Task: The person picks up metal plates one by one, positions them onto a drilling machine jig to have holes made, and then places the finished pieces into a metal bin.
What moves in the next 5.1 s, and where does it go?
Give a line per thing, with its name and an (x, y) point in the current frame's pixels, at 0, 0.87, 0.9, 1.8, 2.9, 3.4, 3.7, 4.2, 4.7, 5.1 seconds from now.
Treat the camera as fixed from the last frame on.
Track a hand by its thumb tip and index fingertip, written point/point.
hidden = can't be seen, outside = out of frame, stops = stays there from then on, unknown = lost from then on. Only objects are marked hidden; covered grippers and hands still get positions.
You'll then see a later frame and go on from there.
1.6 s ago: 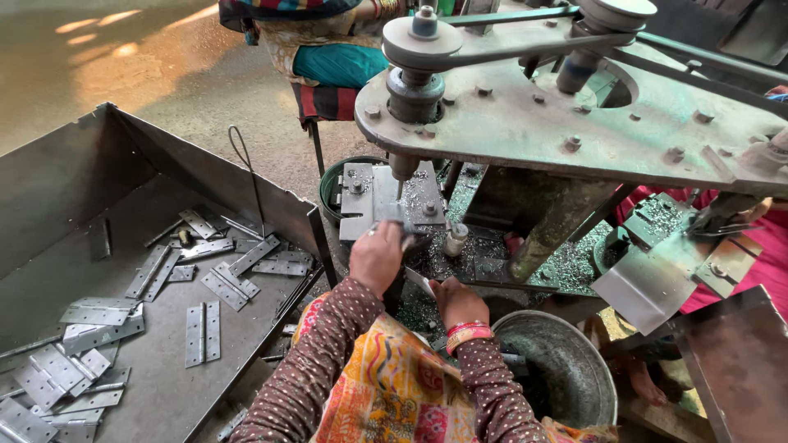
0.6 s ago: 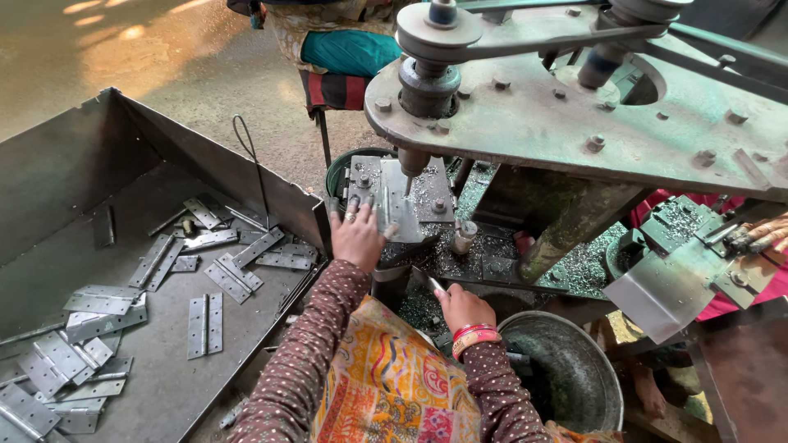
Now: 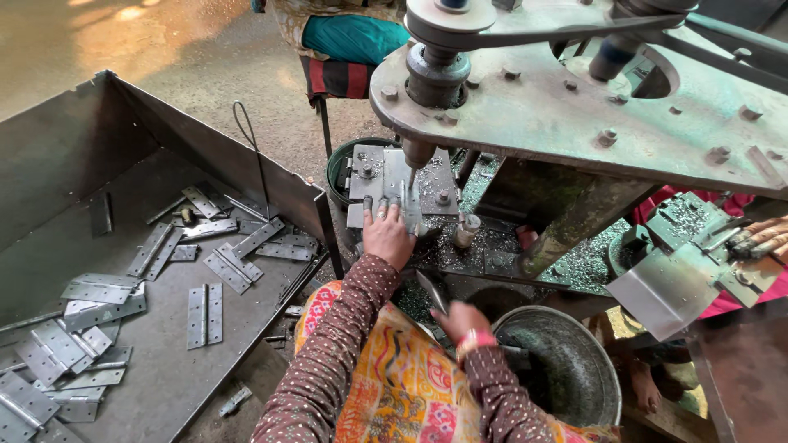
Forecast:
steel hinge plate: (401, 204) (401, 195) (401, 198) (397, 182) (400, 171) stops
steel hinge plate: (204, 315) (204, 315) (204, 315) (204, 315) (218, 322) (227, 324) (233, 308) (376, 211) (400, 213) (405, 207)
metal drill feed lever: (432, 293) (434, 302) (434, 305) (437, 285) (447, 290) (448, 295) (445, 296) (439, 293) (435, 280) (440, 295)
left hand: (411, 233)/(398, 212) (397, 217)/(393, 209) (396, 218)/(392, 209) (397, 218)/(397, 210) (243, 331)/(235, 326) (214, 304)/(202, 307) (236, 313)/(239, 303) (381, 217)/(360, 200) (402, 226)/(396, 214) (405, 225)/(397, 215)
right hand: (433, 310)/(452, 317) (433, 320)/(452, 323) (433, 322)/(452, 324) (436, 305)/(455, 305) (451, 313)/(469, 306) (452, 315)/(469, 311) (446, 316)/(464, 315) (440, 316)/(458, 313) (437, 304)/(457, 298) (440, 327)/(458, 330)

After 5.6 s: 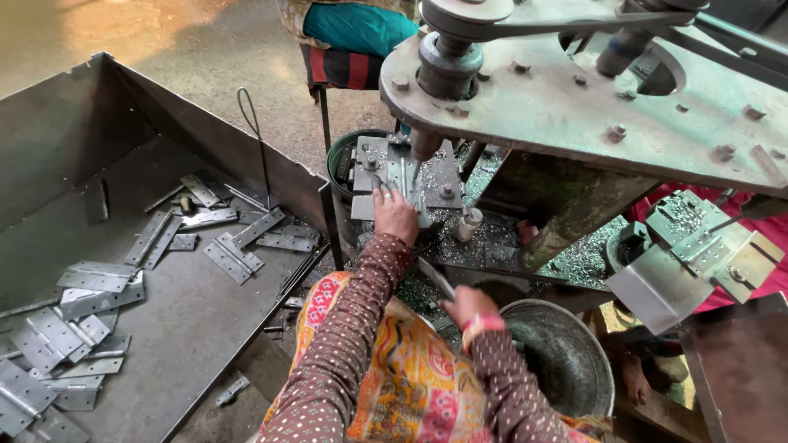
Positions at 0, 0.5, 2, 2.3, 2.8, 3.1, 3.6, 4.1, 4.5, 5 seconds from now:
steel hinge plate: (404, 186) (402, 174) (400, 150) (407, 178) (415, 210) (396, 203) (403, 197) (414, 218) (409, 195) (406, 181)
metal drill feed lever: (438, 279) (438, 260) (437, 283) (436, 268) (437, 275) (436, 274) (440, 270) (440, 271) (439, 287) (439, 267)
left hand: (405, 207)/(396, 199) (401, 208)/(395, 205) (400, 189)/(397, 192) (409, 218)/(404, 211) (419, 211)/(408, 214) (395, 217)/(395, 203) (405, 216)/(396, 205) (426, 243)/(405, 222) (415, 210)/(402, 205) (404, 206)/(400, 202)
right hand: (440, 300)/(458, 299) (442, 286)/(459, 286) (439, 314)/(455, 317) (448, 274)/(465, 281) (451, 265)/(463, 271) (449, 271)/(460, 275) (437, 282)/(458, 289) (437, 291)/(458, 288) (439, 306)/(456, 306) (441, 293)/(461, 295)

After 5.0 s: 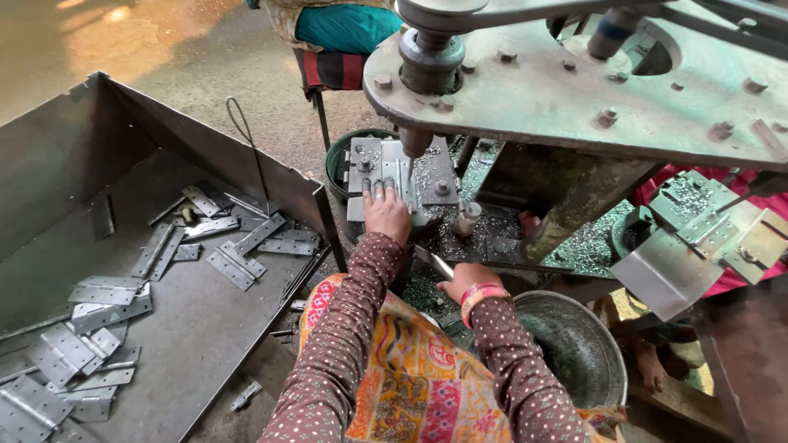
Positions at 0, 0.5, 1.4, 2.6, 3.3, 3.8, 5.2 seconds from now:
steel hinge plate: (398, 180) (395, 175) (395, 167) (395, 158) stops
metal drill feed lever: (437, 263) (435, 267) (437, 286) (458, 268) (476, 274) (473, 271) (450, 274)
left hand: (398, 205)/(394, 201) (396, 208)/(389, 211) (402, 198)/(397, 202) (205, 325)/(183, 323) (113, 312)/(66, 302) (141, 340)/(105, 333) (227, 292)/(214, 287)
right hand: (441, 290)/(461, 291) (438, 291)/(455, 290) (440, 298)/(458, 300) (471, 284)/(487, 282) (486, 290)/(505, 292) (482, 284)/(501, 288) (454, 286)/(473, 291)

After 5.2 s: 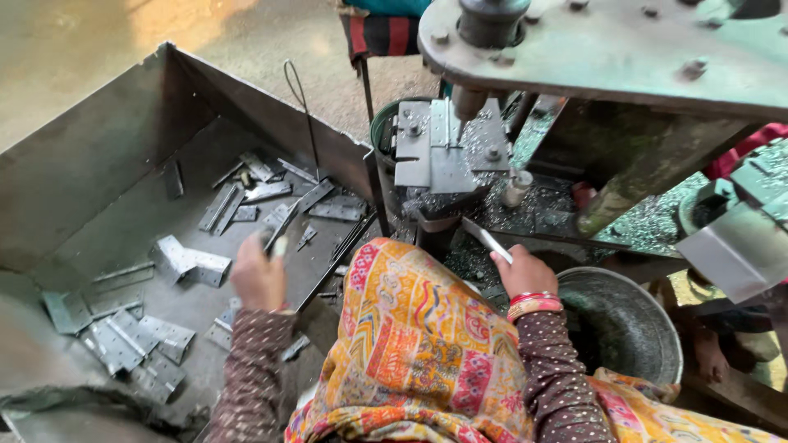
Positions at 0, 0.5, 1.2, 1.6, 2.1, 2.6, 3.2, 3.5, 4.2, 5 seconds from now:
steel hinge plate: (278, 229) (433, 167) (444, 163) (444, 163) (446, 160) (447, 148) (444, 143) (442, 133) (435, 113) (457, 183)
metal drill feed lever: (490, 242) (485, 242) (481, 238) (476, 249) (477, 229) (478, 232) (478, 233) (474, 252) (476, 242) (480, 236)
left hand: (278, 244)/(266, 238) (444, 194)/(417, 169) (448, 188)/(438, 173) (442, 181)/(436, 170) (445, 182)/(435, 174) (441, 175)/(435, 172) (440, 176)/(436, 168) (442, 168)/(440, 163) (435, 156)/(432, 157) (459, 185)/(449, 181)
right hand: (493, 254)/(512, 260) (490, 254)/(506, 263) (485, 260)/(508, 267) (477, 268)/(495, 271) (479, 251)/(501, 250) (480, 254)/(500, 255) (477, 251)/(497, 252) (472, 269)/(492, 274) (471, 268)/(492, 273) (500, 221)/(513, 219)

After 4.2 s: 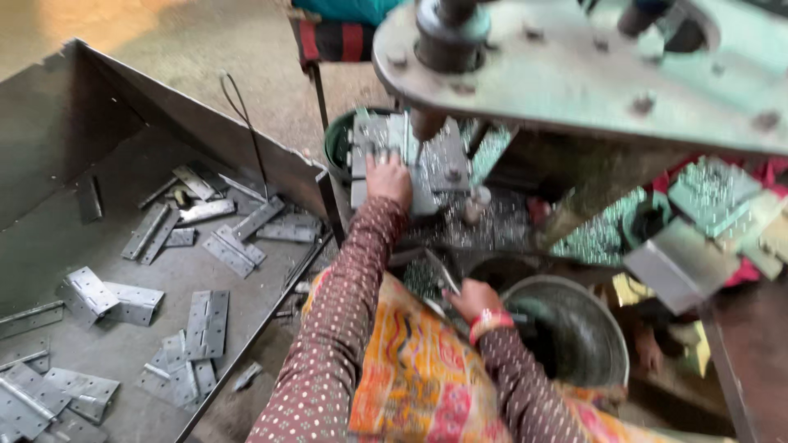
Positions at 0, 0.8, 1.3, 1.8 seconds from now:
steel hinge plate: (399, 141) (423, 220) (403, 199) (412, 192)
left hand: (400, 186)/(397, 185) (425, 222)/(415, 218) (397, 207)/(379, 182) (426, 210)/(408, 200)
right hand: (439, 301)/(460, 304) (467, 257)/(481, 254) (464, 264)/(472, 269) (451, 276)/(467, 282)

